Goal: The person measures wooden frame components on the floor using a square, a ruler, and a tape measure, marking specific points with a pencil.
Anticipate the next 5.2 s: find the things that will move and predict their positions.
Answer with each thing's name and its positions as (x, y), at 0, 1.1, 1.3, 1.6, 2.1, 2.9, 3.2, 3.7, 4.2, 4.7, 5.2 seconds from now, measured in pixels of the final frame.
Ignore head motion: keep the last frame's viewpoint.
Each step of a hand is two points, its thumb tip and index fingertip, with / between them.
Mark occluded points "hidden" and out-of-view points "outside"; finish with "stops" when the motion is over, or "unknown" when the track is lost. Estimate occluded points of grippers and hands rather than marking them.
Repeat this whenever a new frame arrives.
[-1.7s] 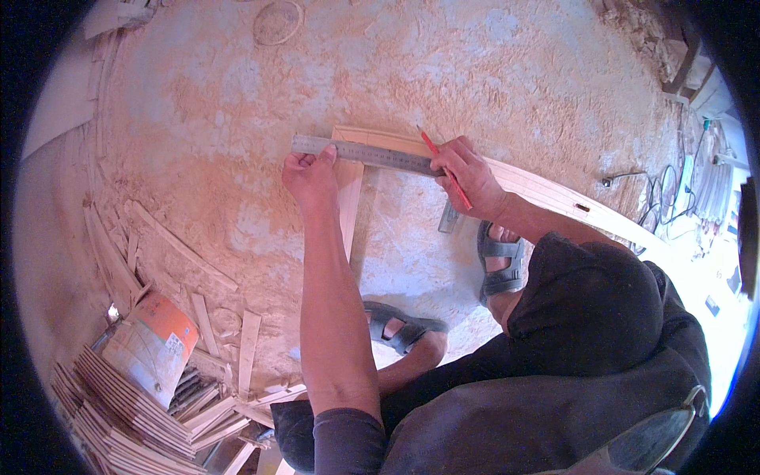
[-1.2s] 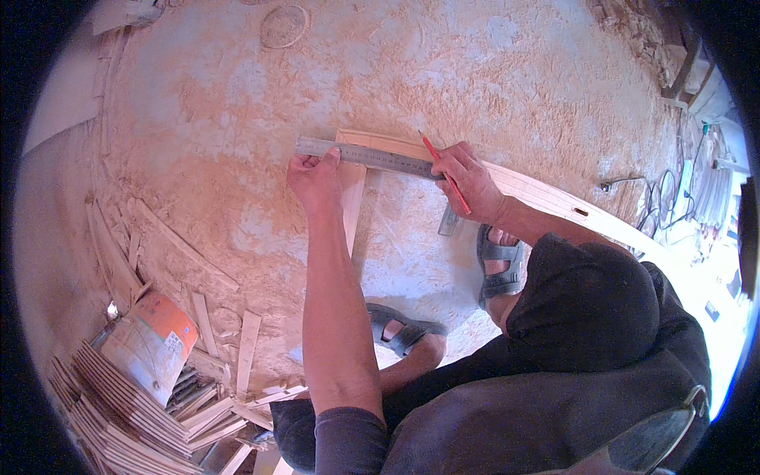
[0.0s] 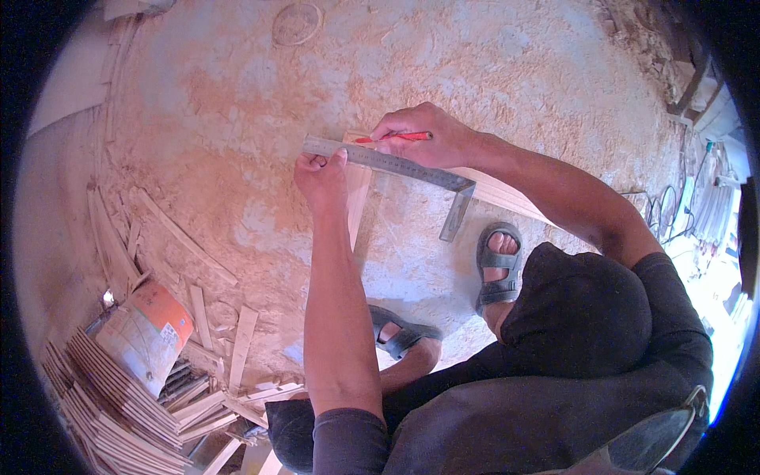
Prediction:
red pencil: (395, 138) (379, 140) (396, 150) (433, 169) (440, 179) (438, 179) (439, 178) (441, 178) (418, 147) (386, 143) (401, 128)
left hand: (341, 151)/(328, 148) (340, 149)/(330, 143) (339, 151)/(332, 146) (342, 151)/(330, 147) (339, 151)/(326, 149) (354, 159)/(294, 142) (373, 169)/(309, 146) (376, 166)/(313, 146) (376, 164)/(314, 146) (377, 162)/(319, 145) (362, 163)/(316, 150)
right hand: (383, 148)/(376, 141) (372, 147)/(367, 144) (388, 157)/(382, 154) (432, 187)/(420, 168) (445, 190)/(430, 177) (443, 189)/(428, 175) (443, 187)/(427, 175) (445, 188)/(429, 175) (411, 154)/(403, 143) (381, 155)/(371, 145) (406, 149)/(392, 127)

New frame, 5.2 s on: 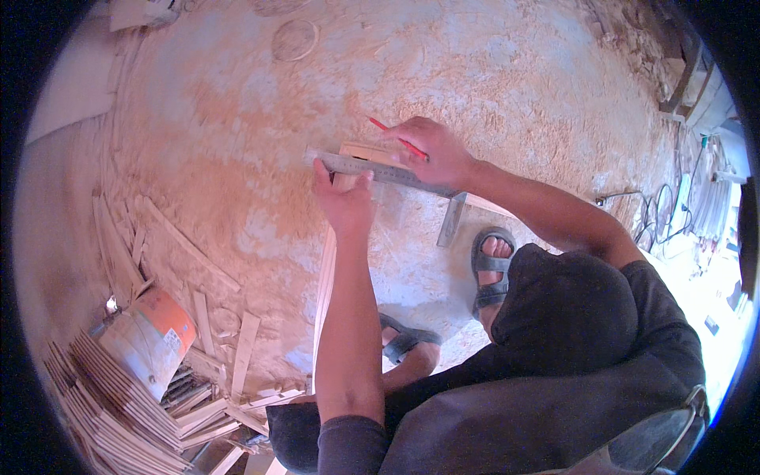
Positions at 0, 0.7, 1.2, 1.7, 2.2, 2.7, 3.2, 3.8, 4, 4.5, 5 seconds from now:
steel try square: (394, 176) (381, 190) (381, 186) (389, 188) (387, 191) (374, 298) (606, 454) (649, 422) (658, 436) (692, 387) (708, 367)
red pencil: (398, 139) (373, 141) (366, 140) (450, 170) (439, 181) (440, 262) outside (617, 455) (627, 442) (633, 454) (681, 417)
left hand: (362, 173)/(318, 160) (336, 189)/(301, 180) (349, 182)/(310, 174) (353, 183)/(318, 171) (329, 184)/(301, 178) (287, 334)/(240, 330) outside outside/(618, 474) (648, 460)/(654, 445) (686, 413)/(691, 395) (709, 388)/(711, 375)
right hand: (402, 158)/(389, 138) (378, 157)/(361, 138) (371, 154)/(357, 137) (445, 191)/(442, 173) (439, 202)/(435, 182) (435, 279)/(435, 258) outside (621, 455)/(620, 454) (628, 445)/(625, 443) (634, 454)/(631, 454) (682, 420)/(681, 421)

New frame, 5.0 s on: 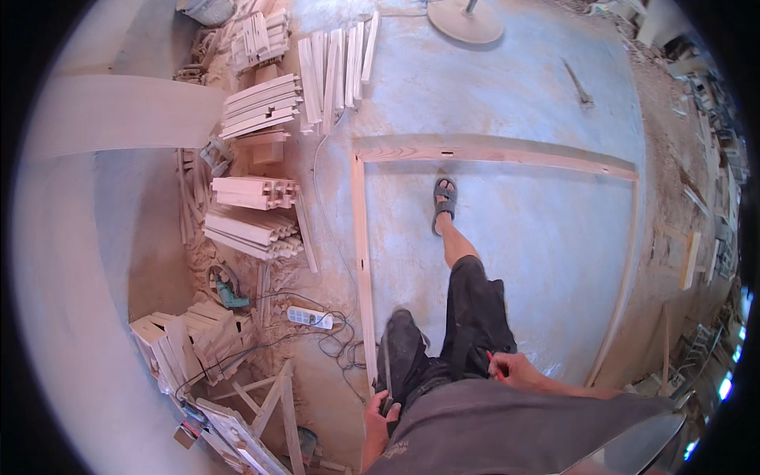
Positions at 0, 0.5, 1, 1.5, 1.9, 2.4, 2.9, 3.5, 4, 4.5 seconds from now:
steel try square: (387, 362) (317, 172) (330, 160) (333, 158) (335, 156) (334, 153) (332, 174) (347, 169) (351, 166) (350, 159)
red pencil: (495, 365) (412, 150) (385, 149) (385, 150) (389, 150) (387, 149) (390, 146) (389, 145) (385, 148) (378, 148)
left hand: (399, 404)/(387, 390) (347, 202)/(334, 189) (358, 183)/(342, 171) (358, 182)/(347, 169) (360, 180)/(350, 167) (360, 176)/(349, 164) (352, 201)/(341, 189) (352, 202)/(345, 185) (353, 192)/(347, 181) (363, 167)/(348, 161)
right hand: (493, 377)/(498, 372) (413, 166)/(412, 154) (387, 162)/(383, 151) (386, 162)/(384, 154) (390, 162)/(386, 154) (388, 161)/(384, 153) (389, 158)/(386, 148) (387, 155)/(385, 144) (386, 157)/(383, 149) (383, 157)/(377, 151)

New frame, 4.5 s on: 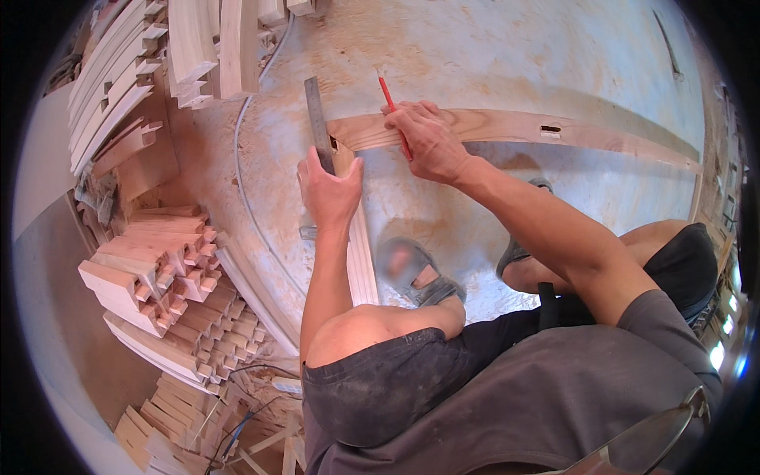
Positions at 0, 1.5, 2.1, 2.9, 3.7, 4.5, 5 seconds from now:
red pencil: (394, 114) (397, 111) (398, 113) (398, 114) (398, 113) (397, 115) (369, 149)
left hand: (357, 162)/(318, 151) (334, 158)/(327, 156) (325, 156)/(322, 162) stops
right hand: (409, 137)/(394, 125) (409, 130)/(396, 122) (409, 133)/(398, 125) (408, 134)/(399, 125) (406, 132)/(397, 124) (400, 138)/(394, 124) (360, 163)/(365, 156)

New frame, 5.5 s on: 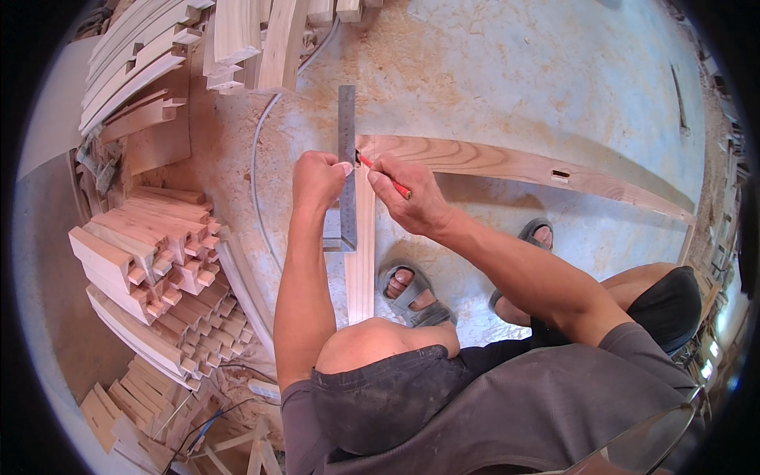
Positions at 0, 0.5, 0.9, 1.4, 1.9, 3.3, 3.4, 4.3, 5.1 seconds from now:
steel try square: (347, 160) (348, 160) (347, 159) (343, 163) (350, 165) (348, 164) (347, 163) (365, 182) (378, 151)
red pencil: (384, 176) (383, 175) (379, 192) (437, 147) (436, 146) (426, 157) (427, 156) (413, 156) (416, 79)
left hand: (346, 166)/(338, 175) (344, 164)/(339, 176) (347, 168)/(339, 175) (338, 169)/(335, 177) (344, 169)/(340, 157) (347, 171)/(340, 163) (343, 171)/(333, 166) (356, 181)/(357, 180) (373, 214)/(361, 204)
right hand: (373, 179)/(378, 177) (375, 183)/(379, 180) (369, 201)/(373, 195) (437, 163)/(433, 149) (435, 162)/(432, 149) (422, 178)/(423, 160) (424, 177)/(423, 160) (400, 188)/(409, 169) (407, 104)/(406, 91)

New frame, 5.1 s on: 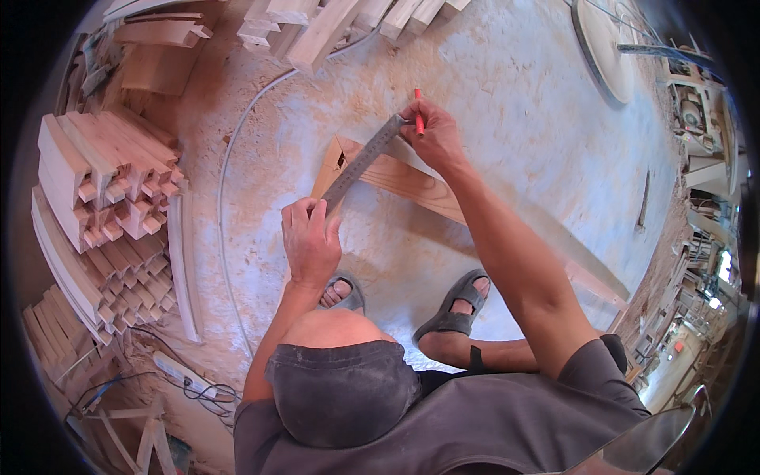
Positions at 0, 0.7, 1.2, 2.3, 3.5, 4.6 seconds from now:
red pencil: (419, 110) (433, 123) stops
right hand: (401, 130)/(405, 118) (417, 139)/(423, 125) (416, 135)/(422, 122) stops

